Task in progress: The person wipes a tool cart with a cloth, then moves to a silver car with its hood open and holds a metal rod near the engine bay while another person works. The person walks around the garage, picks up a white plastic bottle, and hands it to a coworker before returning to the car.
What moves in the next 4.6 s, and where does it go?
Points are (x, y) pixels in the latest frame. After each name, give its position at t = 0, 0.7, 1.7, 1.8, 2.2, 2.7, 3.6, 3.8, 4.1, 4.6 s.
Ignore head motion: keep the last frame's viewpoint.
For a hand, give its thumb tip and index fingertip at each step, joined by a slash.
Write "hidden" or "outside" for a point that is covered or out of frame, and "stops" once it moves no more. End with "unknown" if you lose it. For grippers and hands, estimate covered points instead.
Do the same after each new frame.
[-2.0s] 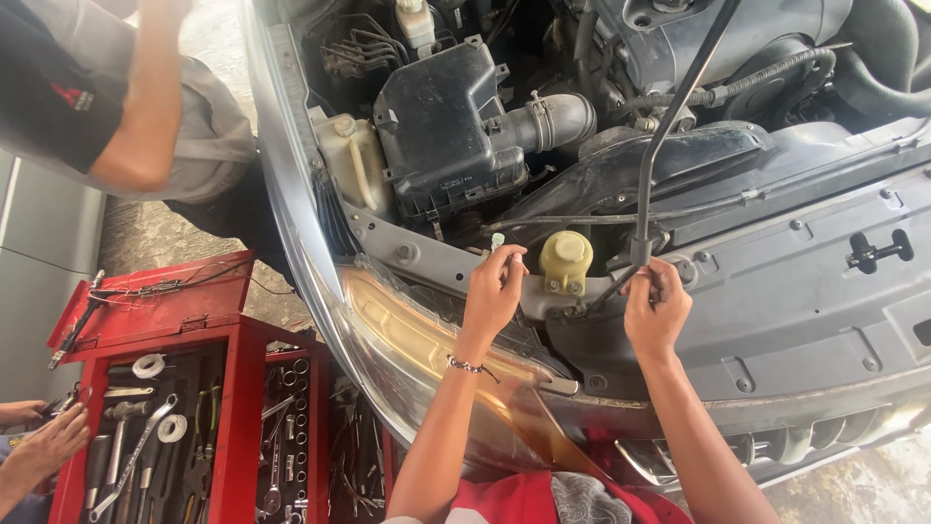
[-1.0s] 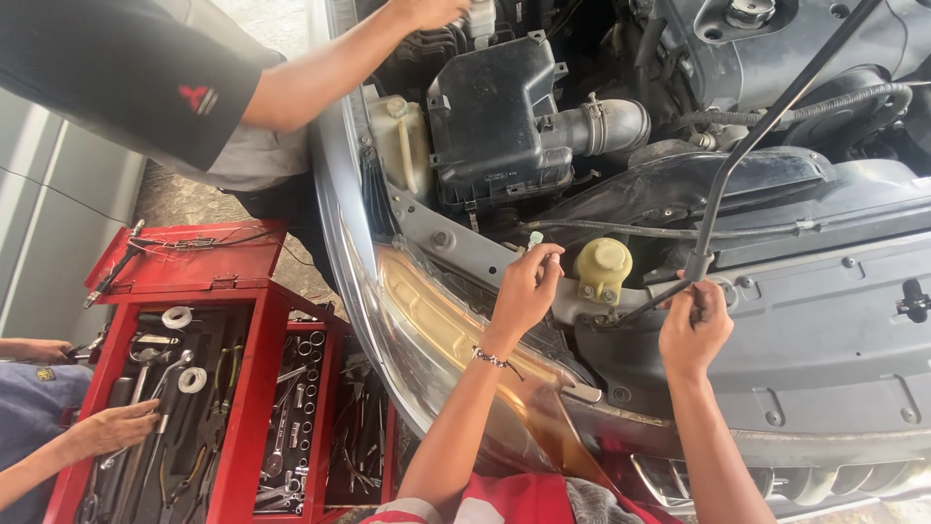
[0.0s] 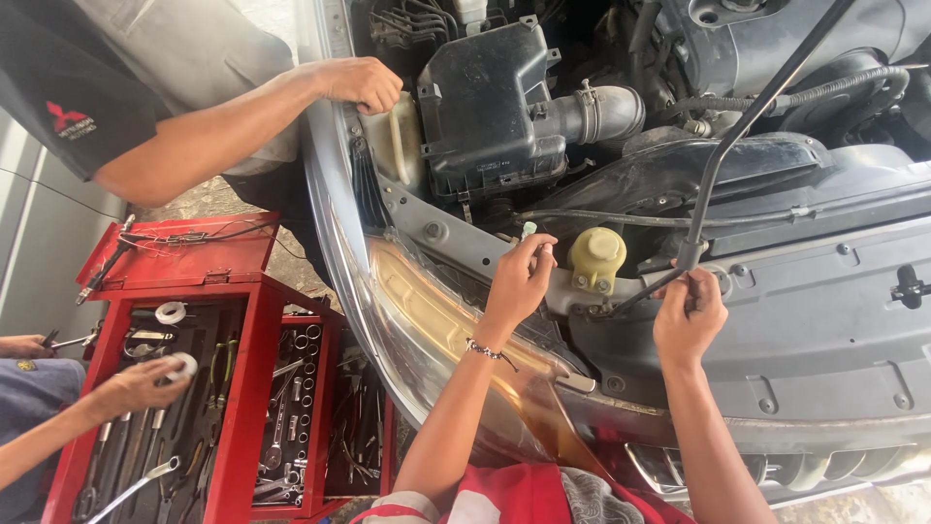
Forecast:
left hand: (552, 248)/(554, 243) (550, 250)/(554, 243) (502, 279)/(507, 270) (503, 279)/(508, 270) (503, 279)/(507, 269) (500, 275)/(501, 268) outside outside outside outside
right hand: (682, 277)/(680, 271) (683, 275)/(682, 273) (688, 275)/(678, 269) (690, 276)/(680, 270) (686, 272)/(676, 274) (699, 277)/(692, 267) (687, 331)/(678, 324) (661, 305)/(650, 304) (620, 371)/(608, 363) outside

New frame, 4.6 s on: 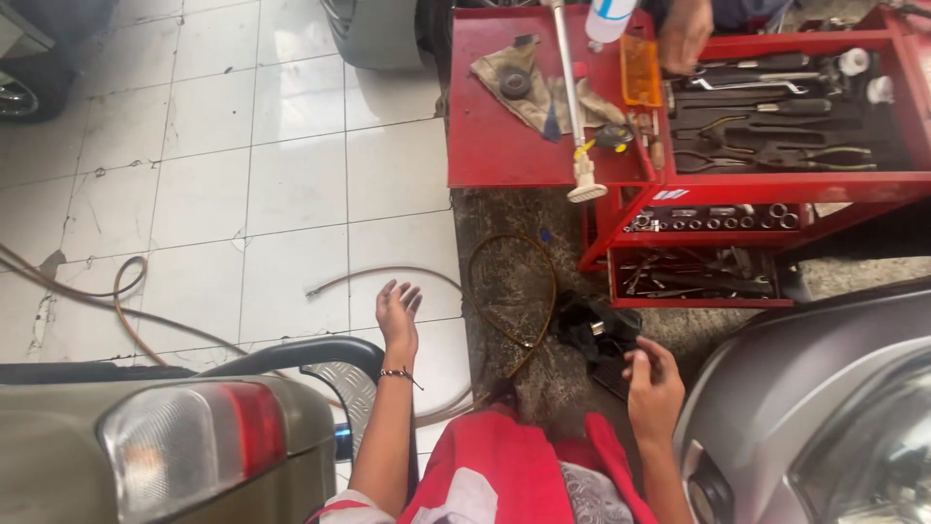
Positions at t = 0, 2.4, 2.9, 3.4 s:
left hand: (398, 290)/(395, 280) (101, 354)/(109, 350) outside outside
right hand: (642, 354)/(641, 340) (141, 146)/(149, 147) outside unknown

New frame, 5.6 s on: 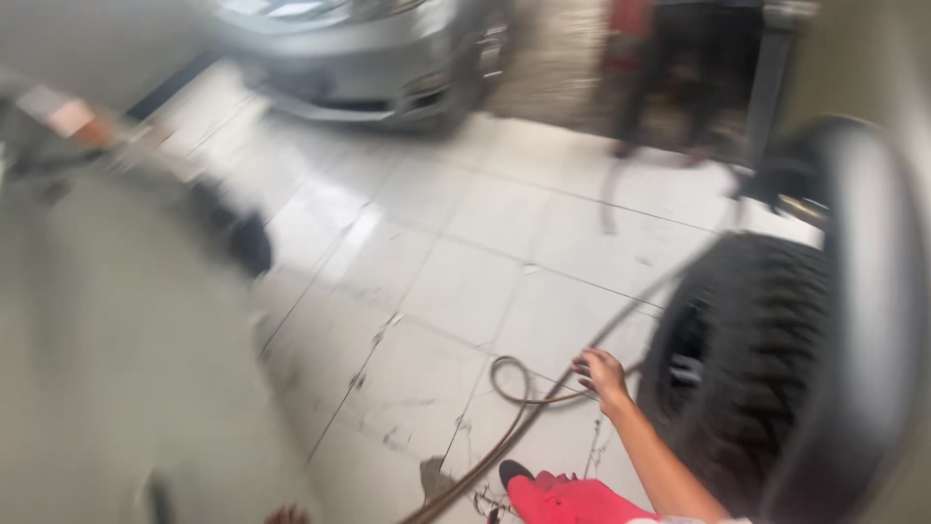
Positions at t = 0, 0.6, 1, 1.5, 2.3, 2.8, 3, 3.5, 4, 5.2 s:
left hand: (271, 508)/(285, 491) (328, 374)/(339, 368) (222, 383)/(232, 379) (132, 187)/(141, 185) outside outside outside outside outside (314, 52)/(320, 64)
right hand: (585, 359)/(580, 355) (461, 364)/(457, 362) (454, 295)/(457, 302) (209, 110)/(214, 116) outside outside outside unknown

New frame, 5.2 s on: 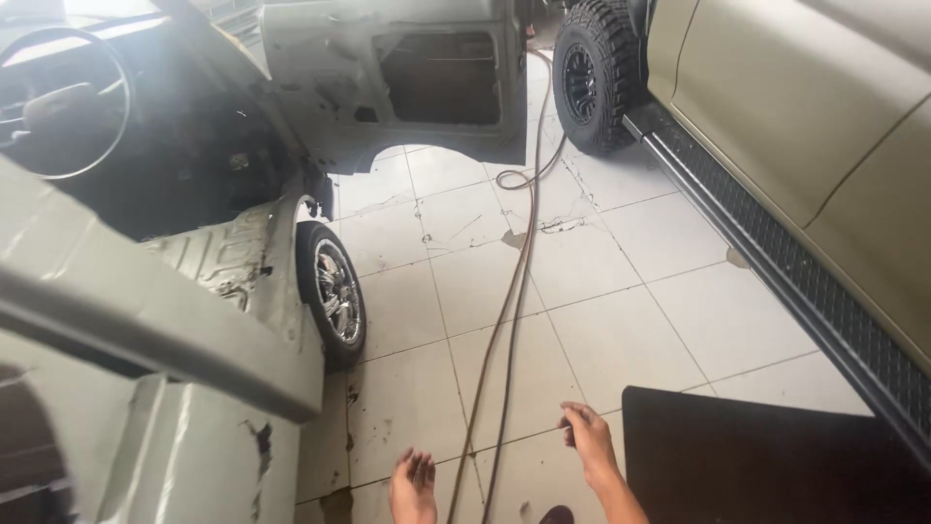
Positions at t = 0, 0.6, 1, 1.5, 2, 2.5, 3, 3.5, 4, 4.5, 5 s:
left hand: (408, 462)/(415, 453) (520, 280)/(523, 280) (584, 151)/(586, 152) (557, 106)/(557, 110) (510, 80)/(510, 84) (502, 35)/(503, 42) outside/(463, 1) outside outside outside outside
right hand: (571, 414)/(563, 410) (678, 314)/(673, 319) (717, 201)/(711, 202) (648, 67)/(642, 72) (571, 37)/(566, 42) (540, 12)/(537, 16) outside outside outside outside outside

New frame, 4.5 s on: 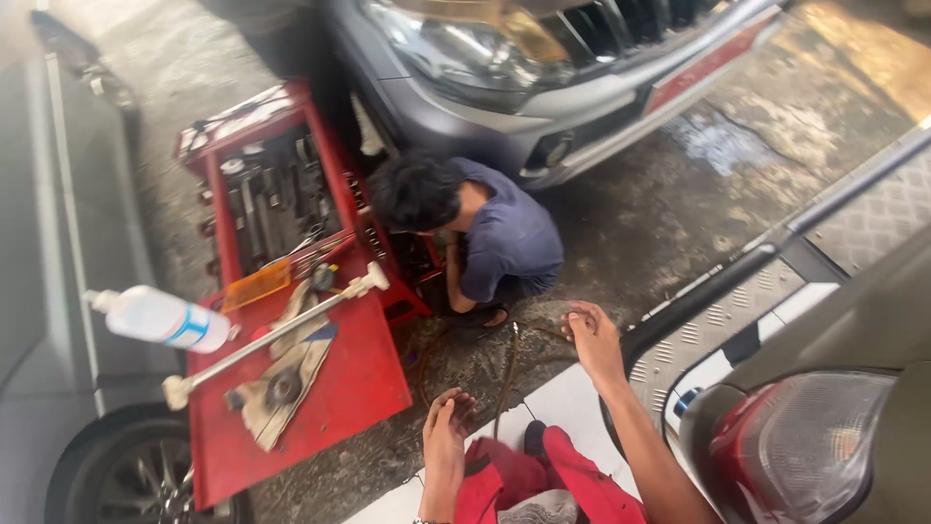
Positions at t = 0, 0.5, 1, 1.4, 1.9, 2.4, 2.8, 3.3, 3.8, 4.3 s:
left hand: (447, 404)/(456, 394) (500, 277)/(510, 273) (513, 202)/(519, 200) (572, 163)/(575, 161) (713, 44)/(713, 40) (688, 1)/outside outside (693, 120)/(682, 121) (703, 146)/(690, 149) (687, 84)/(674, 84)
right hand: (575, 318)/(570, 309) (649, 296)/(644, 288) (673, 234)/(671, 229) (744, 193)/(741, 191) (885, 33)/(880, 33) (800, 59)/(794, 60) outside (749, 72)/(739, 77) (773, 108)/(766, 111) (781, 41)/(773, 43)

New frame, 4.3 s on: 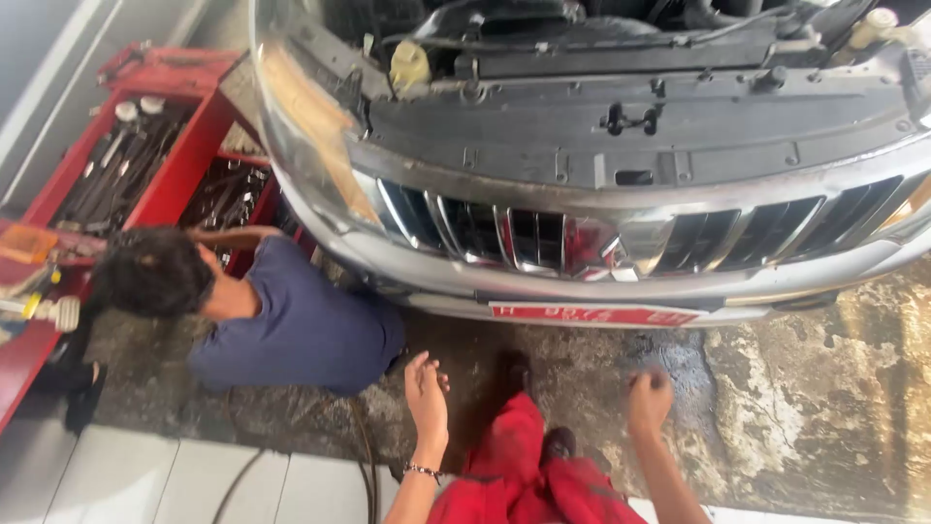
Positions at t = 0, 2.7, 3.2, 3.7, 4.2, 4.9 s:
left hand: (431, 363)/(429, 351) outside outside outside outside outside

